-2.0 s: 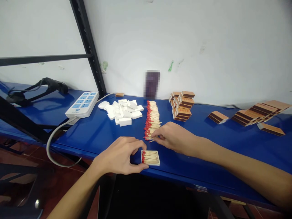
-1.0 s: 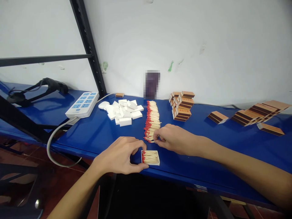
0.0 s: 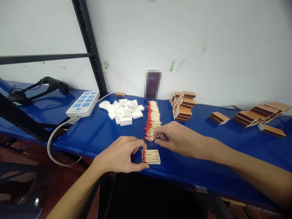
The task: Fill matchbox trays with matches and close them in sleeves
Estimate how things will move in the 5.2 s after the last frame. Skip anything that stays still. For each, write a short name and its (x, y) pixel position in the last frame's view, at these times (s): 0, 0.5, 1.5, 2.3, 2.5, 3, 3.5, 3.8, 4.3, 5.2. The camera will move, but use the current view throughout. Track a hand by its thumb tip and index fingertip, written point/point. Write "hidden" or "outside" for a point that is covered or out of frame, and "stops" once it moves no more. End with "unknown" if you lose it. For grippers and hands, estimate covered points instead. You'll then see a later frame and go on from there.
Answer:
red-tipped match: hidden (151, 140) (153, 143) (158, 143) (158, 142) (150, 156) hidden hidden hidden hidden
right hand: (157, 141)/(159, 146) (158, 138)/(159, 140) (158, 144)/(160, 146) (166, 143)/(168, 145) (164, 146)/(166, 147) (156, 158)/(163, 166) (159, 138)/(160, 142) (159, 138)/(160, 142) (158, 140)/(159, 142) (159, 144)/(159, 145)

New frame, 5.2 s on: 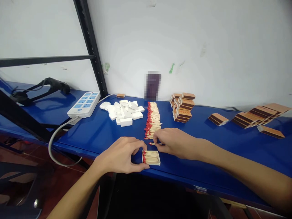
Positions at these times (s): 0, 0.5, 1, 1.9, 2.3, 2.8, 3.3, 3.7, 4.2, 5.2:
white matchbox tray: (151, 158) (151, 158) (150, 159) (151, 156) (153, 156) (152, 153) (152, 153) (152, 154) (152, 152) (161, 143)
orange-brown matchbox sleeve: (184, 113) (184, 113) (184, 113) (184, 113) (184, 113) (184, 113) (184, 113) (184, 114) (169, 150) (170, 144)
red-tipped match: (154, 144) (154, 147) (150, 153) hidden hidden hidden hidden hidden hidden hidden
left hand: (148, 167)/(144, 155) (148, 167)/(144, 154) (149, 167)/(143, 155) (148, 165)/(151, 149) (148, 162)/(151, 155) (148, 160)/(153, 150) (146, 158)/(152, 150) (147, 158)/(151, 150) (147, 158)/(151, 147) (150, 165)/(151, 142)
right hand: (159, 144)/(159, 146) (161, 151)/(162, 151) (155, 154)/(158, 160) (159, 145)/(163, 148) (208, 120)/(213, 123) (213, 118)/(213, 115) (191, 118)/(188, 108) (191, 119)/(186, 114) (181, 158)/(172, 152) (178, 155)/(173, 146)

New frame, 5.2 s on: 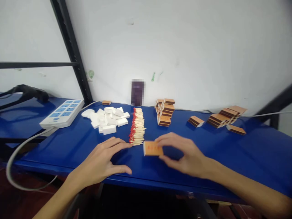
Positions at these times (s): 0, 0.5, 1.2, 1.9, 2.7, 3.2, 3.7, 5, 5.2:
white matchbox tray: (145, 148) (196, 116) hidden hidden hidden hidden hidden hidden hidden
orange-brown matchbox sleeve: (154, 148) (201, 114) (201, 119) stops
white matchbox tray: (109, 130) (112, 129) (117, 135) (131, 162) (134, 162) (134, 162) (134, 162) (136, 159) (136, 160)
red-tipped match: hidden hidden hidden (138, 145) (137, 156) (136, 153) (133, 164) hidden hidden
left hand: (135, 174)/(136, 148) (109, 132)/(109, 124) (115, 140)/(117, 137) (126, 172)/(132, 162) (130, 173)/(132, 158) (129, 172)/(126, 164) (132, 174)/(130, 154) (131, 168)/(130, 156) (131, 169)/(131, 156)
right hand: (162, 160)/(157, 151) (202, 115)/(202, 113) (162, 140)/(160, 139) (140, 144)/(143, 145) (144, 157)/(144, 157) (139, 154)/(142, 157) (144, 145)/(146, 149) (147, 142)/(150, 146) (147, 142)/(149, 146)

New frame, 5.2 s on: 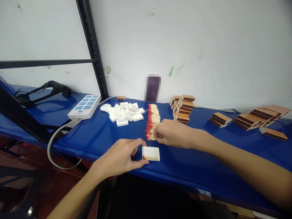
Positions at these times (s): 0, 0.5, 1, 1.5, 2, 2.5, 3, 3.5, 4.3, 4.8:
red-tipped match: hidden (152, 141) (152, 142) (152, 144) (149, 150) (150, 156) hidden hidden hidden hidden
red-tipped match: hidden hidden hidden hidden hidden hidden hidden (152, 140) (149, 151) hidden
right hand: (161, 137)/(164, 142) (159, 140)/(161, 144) (160, 140)/(162, 146) (159, 144)/(161, 147) (158, 152)/(160, 153) (156, 155)/(163, 159) (159, 137)/(162, 141) (157, 137)/(161, 143) (156, 153)/(158, 155) (159, 139)/(160, 143)

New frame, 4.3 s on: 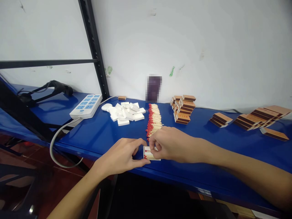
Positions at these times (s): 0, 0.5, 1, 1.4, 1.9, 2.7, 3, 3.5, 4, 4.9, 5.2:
red-tipped match: hidden (155, 139) (153, 141) (152, 144) (149, 153) hidden hidden hidden hidden hidden hidden
red-tipped match: hidden hidden hidden hidden hidden hidden (152, 140) (152, 141) (153, 142) (150, 150) hidden
right hand: (157, 152)/(158, 154) (160, 138)/(161, 142) (160, 140)/(161, 144) (157, 144)/(160, 148) (153, 158)/(157, 158) (162, 137)/(162, 142) (160, 138)/(162, 143) (157, 141)/(159, 145) (160, 141)/(162, 144) (157, 152)/(160, 153) (158, 148)/(161, 152)

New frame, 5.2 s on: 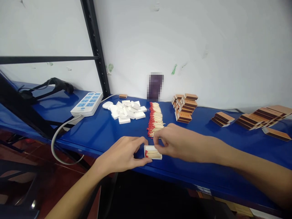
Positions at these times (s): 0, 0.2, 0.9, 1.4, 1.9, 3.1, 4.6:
red-tipped match: hidden hidden hidden hidden hidden (155, 145) (153, 153)
right hand: (159, 146)/(162, 151) (162, 138)/(162, 141) (160, 136)/(161, 139) (161, 141)/(163, 144) (159, 139)/(160, 143) (162, 146)/(163, 149) (165, 138)/(166, 141)

